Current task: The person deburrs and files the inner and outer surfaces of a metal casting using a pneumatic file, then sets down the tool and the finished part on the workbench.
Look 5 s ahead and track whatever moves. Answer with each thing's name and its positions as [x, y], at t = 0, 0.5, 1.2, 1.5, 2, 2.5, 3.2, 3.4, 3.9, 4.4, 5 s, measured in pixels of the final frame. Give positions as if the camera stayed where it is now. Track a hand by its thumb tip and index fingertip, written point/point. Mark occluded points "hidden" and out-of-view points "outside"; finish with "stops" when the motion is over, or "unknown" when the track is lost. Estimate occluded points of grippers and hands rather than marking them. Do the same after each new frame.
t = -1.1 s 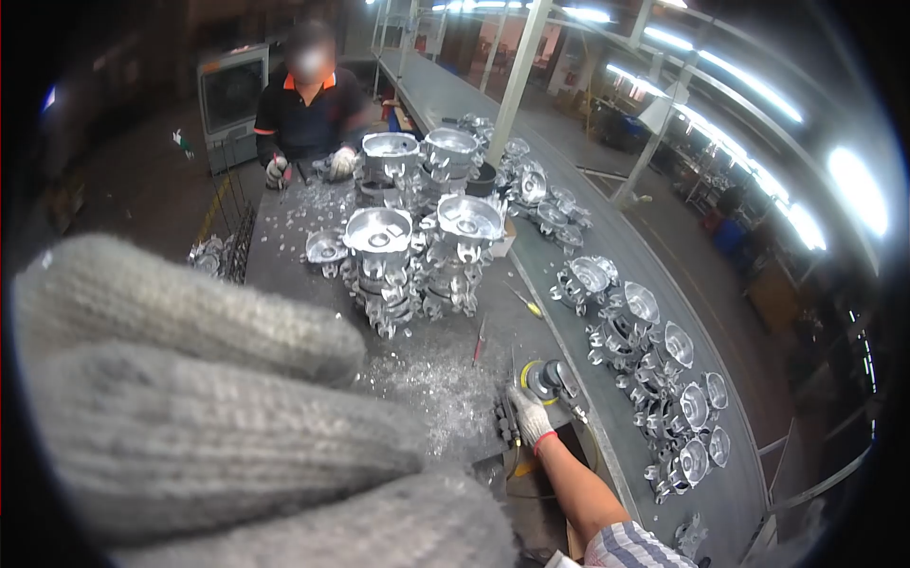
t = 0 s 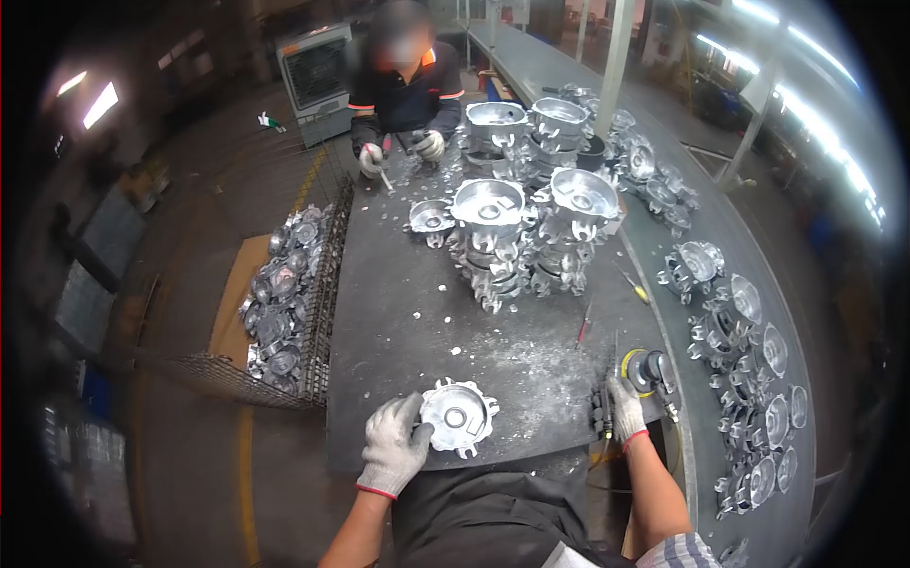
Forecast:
left hand: [427, 426]/[418, 397] [361, 286]/[358, 264] [335, 394]/[324, 393] [336, 393]/[324, 394] unknown

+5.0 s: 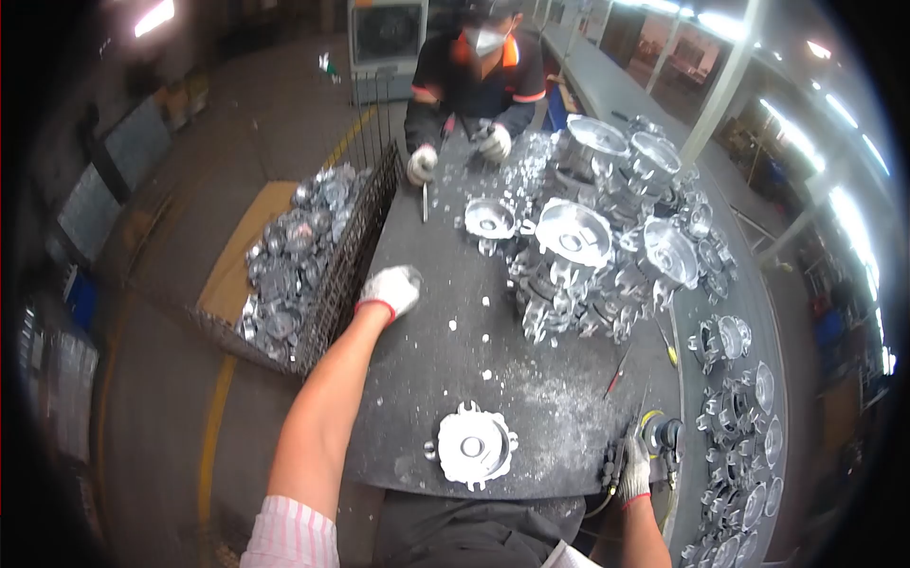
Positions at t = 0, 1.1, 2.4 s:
left hand: [415, 283]/[416, 277] [373, 336]/[351, 312] [375, 333]/[351, 312]

